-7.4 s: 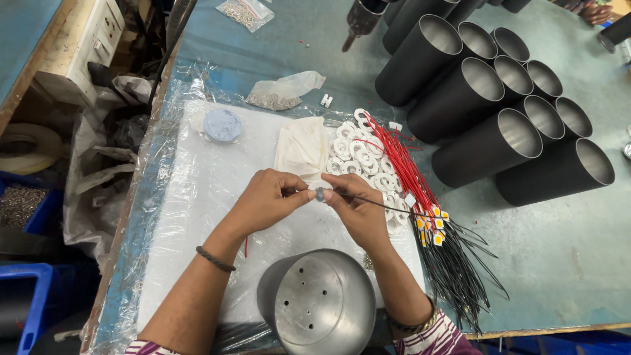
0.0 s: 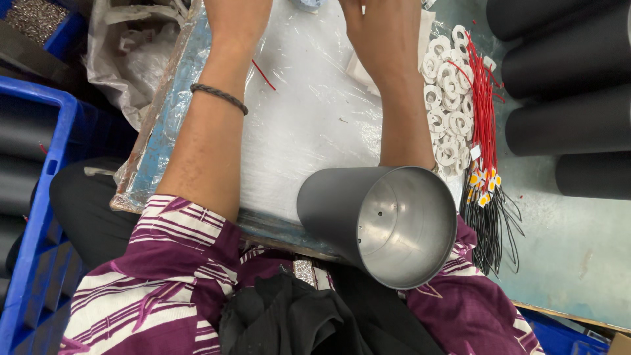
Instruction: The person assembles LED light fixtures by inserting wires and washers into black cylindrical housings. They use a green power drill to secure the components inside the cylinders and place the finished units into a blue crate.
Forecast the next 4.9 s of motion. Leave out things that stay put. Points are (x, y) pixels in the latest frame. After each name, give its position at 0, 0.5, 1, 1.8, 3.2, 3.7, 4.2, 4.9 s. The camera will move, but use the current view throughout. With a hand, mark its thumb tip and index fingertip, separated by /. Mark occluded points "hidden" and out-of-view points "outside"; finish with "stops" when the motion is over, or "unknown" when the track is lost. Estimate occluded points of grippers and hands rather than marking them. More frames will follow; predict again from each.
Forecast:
LED chip with red and black wires: hidden hidden (370, 73) (369, 242) (364, 219) (350, 233) stops
white plastic washer: hidden hidden (369, 70) (371, 244) (366, 222) (351, 237) stops

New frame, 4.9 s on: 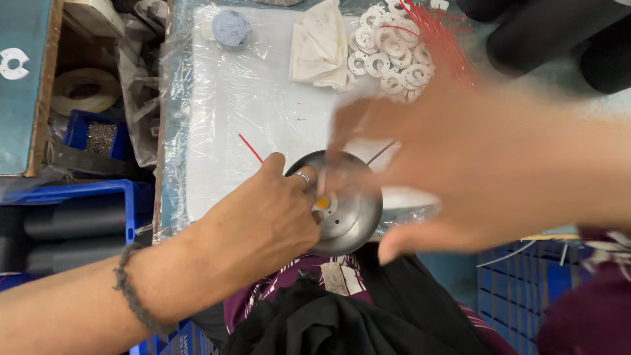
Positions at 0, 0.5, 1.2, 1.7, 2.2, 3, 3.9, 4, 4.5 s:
green power drill: hidden hidden outside (596, 94) (578, 90) (621, 84) (595, 90) (598, 89) (583, 91)
left hand: (289, 236)/(274, 234) (288, 238)/(276, 234) (279, 243)/(269, 235) (279, 244)/(253, 235) (278, 250)/(257, 237) (282, 240)/(267, 232) (279, 235)/(259, 237) stops

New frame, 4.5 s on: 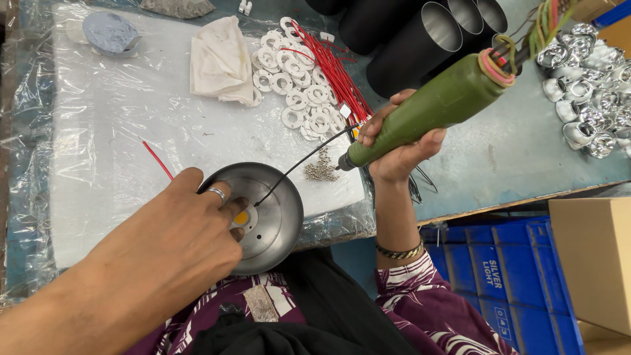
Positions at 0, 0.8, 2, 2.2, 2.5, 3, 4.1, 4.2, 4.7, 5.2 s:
LED chip with red and black wires: (242, 218) (242, 217) (262, 211) (263, 211) (263, 211) (262, 211) (245, 218) (244, 218) (234, 214) (236, 220)
white plastic washer: (246, 219) (247, 218) hidden hidden hidden hidden (250, 219) (249, 219) (235, 214) (236, 220)
green power drill: (434, 106) (462, 100) (418, 141) (419, 138) (418, 136) (416, 154) (471, 95) (458, 100) (446, 113) (433, 110)
left hand: (194, 259)/(173, 265) (202, 259)/(179, 267) (232, 254)/(222, 252) (231, 257)/(222, 253) (232, 253)/(221, 253) (231, 255)/(220, 253) (205, 258)/(183, 268) (202, 261)/(181, 268) (184, 262)/(191, 254) (190, 290)/(196, 275)
right hand: (449, 137)/(396, 101) (482, 136)/(419, 99) (553, 172)/(379, 123) (546, 170)/(377, 127) (536, 176)/(370, 130) (525, 209)/(362, 143) (501, 128)/(425, 94) (479, 133)/(412, 100) (458, 150)/(399, 108) (443, 142)/(393, 104)

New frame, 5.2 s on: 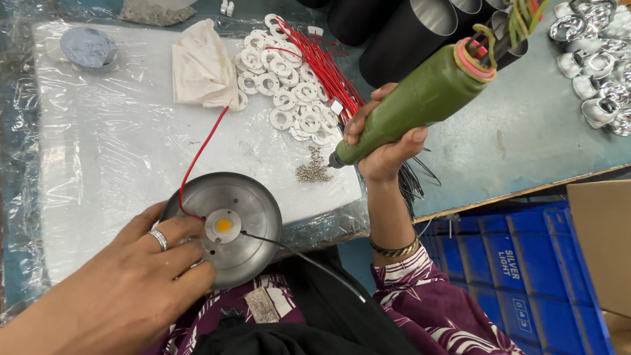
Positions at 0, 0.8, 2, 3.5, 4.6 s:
black cylindrical housing: (223, 230) (226, 217) (226, 217) (226, 217) (229, 209)
white plastic washer: (224, 226) (231, 217) (235, 219) (221, 220) hidden
green power drill: (419, 101) (494, 126) (376, 77) (335, 66) (349, 109)
left hand: (180, 297)/(186, 283) (216, 293)/(203, 253) (229, 324)/(188, 283) (243, 273)/(211, 231) (241, 260)/(211, 156)
right hand: (430, 134)/(379, 97) (605, 166)/(481, 99) (476, 103)/(275, 118) (372, 130)/(230, 107) (304, 184)/(198, 170)

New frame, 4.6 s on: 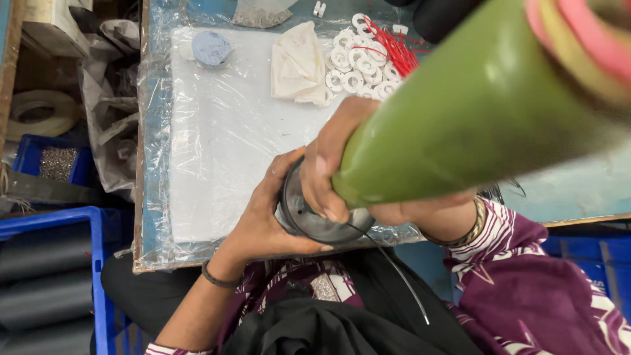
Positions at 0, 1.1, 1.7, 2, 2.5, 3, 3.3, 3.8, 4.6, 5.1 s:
black cylindrical housing: (323, 200) (285, 207) (290, 231) (274, 230) (282, 240) (289, 237) (309, 229) (328, 191) (336, 183) (339, 183)
LED chip with red and black wires: (325, 210) (273, 214) (284, 259) (274, 229) hidden hidden hidden hidden hidden hidden
white plastic washer: hidden (271, 209) (268, 220) (266, 226) hidden hidden hidden hidden hidden hidden
green power drill: (483, 113) outside hidden hidden hidden hidden hidden hidden hidden hidden
left hand: (326, 248)/(308, 149) (297, 239)/(239, 171) (303, 248)/(257, 209) (300, 257)/(228, 202) (303, 259)/(239, 211) (301, 257)/(243, 212) (316, 253)/(274, 202) (354, 237)/(349, 176) (366, 225)/(366, 176) (369, 230)/(368, 181)
right hand: (463, 185)/(327, 163) (356, 164)/(352, 154) (277, 273)/(279, 253) (313, 223)/(294, 225) (299, 242)/(303, 238) (289, 249)/(305, 246) (306, 260)/(314, 255) (360, 176)/(348, 163) (366, 168)/(358, 160) (372, 163)/(364, 155)

